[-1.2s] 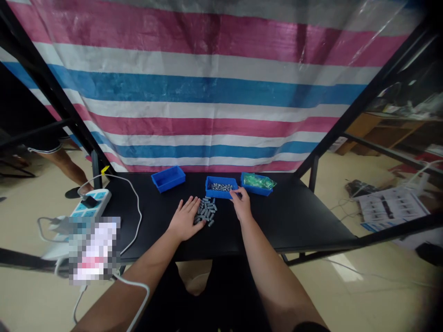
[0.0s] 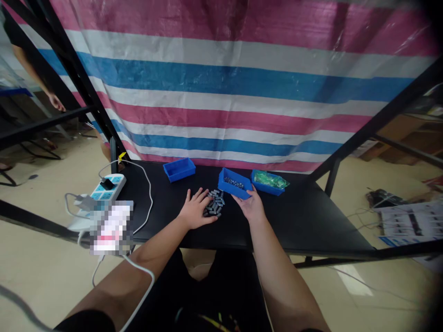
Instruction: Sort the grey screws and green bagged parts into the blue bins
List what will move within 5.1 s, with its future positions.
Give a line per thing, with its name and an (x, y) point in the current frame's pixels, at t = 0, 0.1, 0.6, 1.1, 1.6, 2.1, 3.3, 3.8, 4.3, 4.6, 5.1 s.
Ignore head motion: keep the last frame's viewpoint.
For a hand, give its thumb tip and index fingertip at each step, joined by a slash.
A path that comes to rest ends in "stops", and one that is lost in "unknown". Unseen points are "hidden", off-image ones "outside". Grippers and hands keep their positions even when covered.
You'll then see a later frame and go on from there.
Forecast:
blue plastic bin: (235, 184) (234, 184) (232, 183) (227, 183) (225, 184) (222, 183) (223, 183) (223, 183) (224, 184) (225, 185) (232, 181)
batch of shiny silver screws: (235, 184) (235, 185) (231, 184) (228, 186) (226, 185) (221, 187) (217, 193) hidden hidden hidden hidden
left hand: (217, 219)/(214, 198) (218, 220)/(217, 197) (221, 215)/(216, 193) (221, 215)/(210, 189) (220, 213)/(207, 188) (220, 212)/(208, 188) stops
right hand: (247, 191)/(250, 184) (246, 192)/(249, 183) (241, 190)/(249, 177) (235, 193)/(243, 181) (233, 195)/(241, 192) (229, 197)/(236, 191) (227, 198)/(233, 192) (227, 200)/(232, 193) (227, 200)/(231, 194) (228, 199)/(233, 193) (236, 195)/(243, 190)

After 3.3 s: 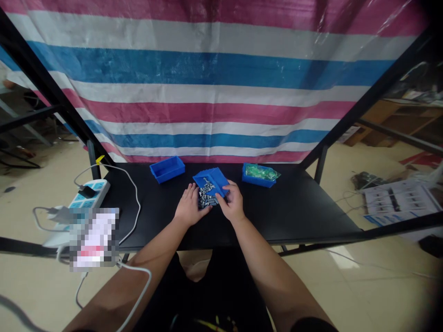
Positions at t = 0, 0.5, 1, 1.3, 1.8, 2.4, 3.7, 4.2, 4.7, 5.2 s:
blue plastic bin: (212, 181) (212, 180) (213, 182) (214, 182) (221, 178) (216, 171) (200, 167) stops
pile of grey screws: (208, 198) (208, 198) (208, 198) (208, 198) (208, 198) (208, 198) (204, 190) (205, 190) (198, 193) (195, 193)
right hand: (218, 196)/(223, 188) (217, 197)/(222, 190) (218, 198)/(221, 191) (219, 197)/(223, 190) (227, 192)/(234, 186) (227, 171)/(230, 173) (207, 189)/(203, 183) (214, 189)/(208, 186) (211, 189)/(214, 182) (201, 207)/(207, 180)

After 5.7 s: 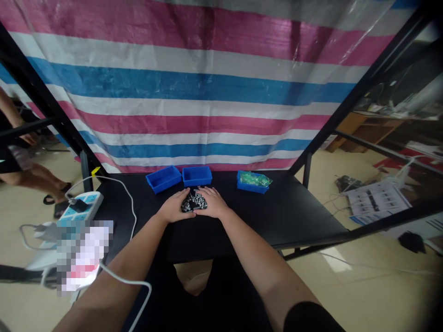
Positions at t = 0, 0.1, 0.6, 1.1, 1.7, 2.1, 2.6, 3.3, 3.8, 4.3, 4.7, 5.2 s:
left hand: (194, 216)/(190, 189) (194, 217)/(191, 190) (196, 219)/(195, 190) (197, 207)/(196, 196) (195, 204)/(197, 198) (195, 208)/(194, 195) (192, 204)/(191, 193) (193, 204)/(193, 193) (193, 208)/(196, 195) (191, 205)/(189, 191) (190, 204)/(190, 192) (196, 219)/(195, 194)
right hand: (195, 214)/(195, 192) (195, 214)/(194, 194) (194, 215)/(192, 194) (195, 204)/(195, 199) (197, 201)/(194, 199) (196, 205)/(196, 195) (196, 206)/(200, 189) (194, 208)/(200, 190) (193, 212)/(196, 192) (195, 206)/(204, 191) (204, 200)/(201, 192) (192, 213)/(197, 191)

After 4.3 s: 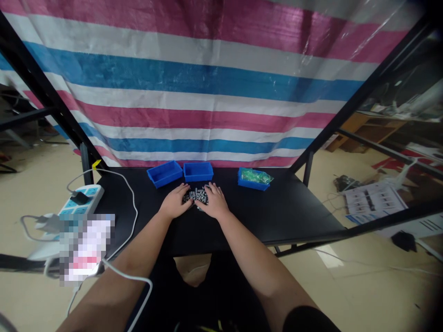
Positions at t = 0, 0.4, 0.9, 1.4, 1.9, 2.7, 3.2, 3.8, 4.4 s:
left hand: (192, 200)/(190, 187) (191, 200)/(190, 187) (197, 214)/(196, 189) (196, 212)/(197, 190) (195, 208)/(196, 192) (195, 207)/(196, 192) (191, 217)/(190, 187) (195, 221)/(196, 185) (195, 218)/(197, 189)
right hand: (196, 201)/(204, 186) (205, 196)/(202, 188) (193, 208)/(198, 186) (191, 205)/(194, 186) (192, 214)/(195, 189) (195, 211)/(198, 189) (199, 219)/(201, 189) (197, 220)/(194, 187) (197, 216)/(194, 191)

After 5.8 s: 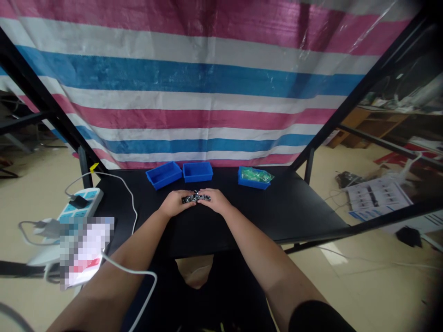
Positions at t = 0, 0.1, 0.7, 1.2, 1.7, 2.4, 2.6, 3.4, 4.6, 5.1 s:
blue plastic bin: (254, 181) (254, 181) (254, 181) (254, 181) (254, 181) (254, 180) (254, 180) (233, 189) (244, 224) (243, 209)
bunch of green bagged parts: (256, 175) (256, 175) (256, 175) (256, 175) (256, 175) (257, 175) (257, 175) (234, 183) (241, 214) (238, 198)
left hand: (195, 205)/(196, 195) (195, 204)/(195, 196) (196, 209)/(195, 190) (197, 215)/(197, 188) (194, 208)/(192, 185) (168, 192)/(169, 195) (172, 195)/(172, 200) (178, 203)/(176, 199) (236, 249)/(223, 212) (197, 227)/(188, 200)
right hand: (198, 201)/(197, 195) (199, 201)/(197, 194) (198, 204)/(197, 192) (196, 208)/(193, 191) (201, 201)/(201, 189) (250, 190)/(255, 180) (247, 189)/(256, 181) (229, 203)/(239, 191) (248, 239)/(236, 215) (243, 214)/(243, 202)

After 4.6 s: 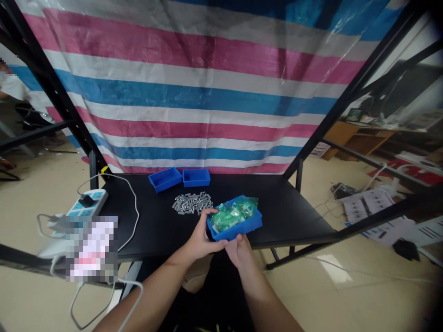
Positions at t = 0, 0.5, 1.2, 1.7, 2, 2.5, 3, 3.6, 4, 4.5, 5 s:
blue plastic bin: (165, 180) (165, 180) (165, 180) (165, 180) (165, 180) (165, 180) (165, 180) (163, 175) (167, 175) (169, 173) (171, 172)
blue plastic bin: (235, 221) (236, 210) (198, 192) (238, 189) (236, 189) (235, 184) (232, 180) (225, 175) stops
bunch of green bagged parts: (233, 213) (232, 201) (182, 203) (190, 203) stops
left hand: (227, 243)/(217, 211) (194, 226)/(187, 201) (194, 224)/(171, 197) (191, 218)/(176, 198) (191, 221)/(183, 201) (192, 222)/(185, 203) (182, 201)/(178, 190) (165, 182)/(171, 177) (188, 178)/(185, 173) (187, 178)/(186, 175) (180, 217)/(178, 211)
right hand: (239, 235)/(229, 216) (236, 215)/(236, 205) (202, 203)/(204, 181) (236, 194)/(258, 185) (236, 195)/(252, 187) (242, 192)/(250, 187) (237, 190)/(242, 182) (231, 186)/(233, 177) (230, 187)/(230, 178) (231, 187)/(230, 178) (237, 184)/(237, 185)

